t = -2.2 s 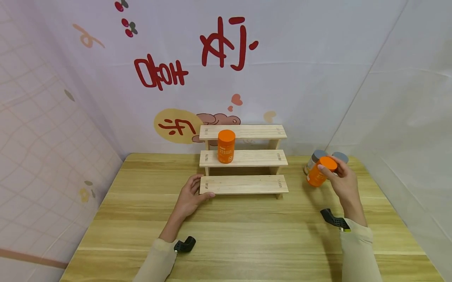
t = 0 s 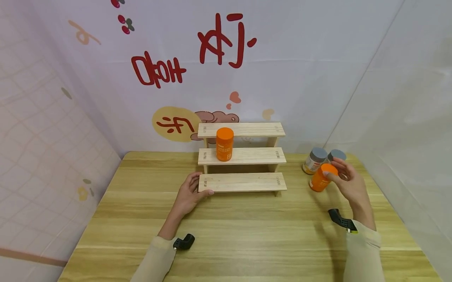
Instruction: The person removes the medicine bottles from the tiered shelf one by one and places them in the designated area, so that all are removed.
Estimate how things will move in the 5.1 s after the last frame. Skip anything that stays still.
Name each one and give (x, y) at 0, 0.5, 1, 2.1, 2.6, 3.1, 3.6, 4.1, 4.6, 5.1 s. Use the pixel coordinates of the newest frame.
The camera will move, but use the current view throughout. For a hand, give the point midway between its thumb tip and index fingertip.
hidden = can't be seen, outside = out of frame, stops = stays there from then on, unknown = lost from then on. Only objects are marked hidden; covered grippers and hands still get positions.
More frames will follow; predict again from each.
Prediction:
right hand: (332, 165) (331, 160) (314, 156) (275, 151) (255, 147) (240, 145) (227, 141) (222, 138) (222, 139) (230, 139)

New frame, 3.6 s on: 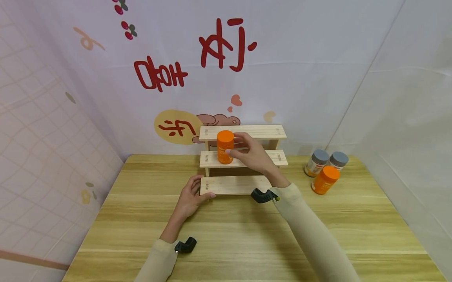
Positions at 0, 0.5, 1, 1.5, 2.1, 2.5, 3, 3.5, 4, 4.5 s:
orange medicine bottle: (225, 147) (225, 147) (226, 148) (234, 149) (249, 149) (261, 148) (275, 148) (292, 148) (312, 149) (343, 151)
right hand: (228, 143) (224, 141) (224, 141) (231, 142) (249, 143) (262, 142) (277, 141) (295, 142) (316, 144) (350, 146)

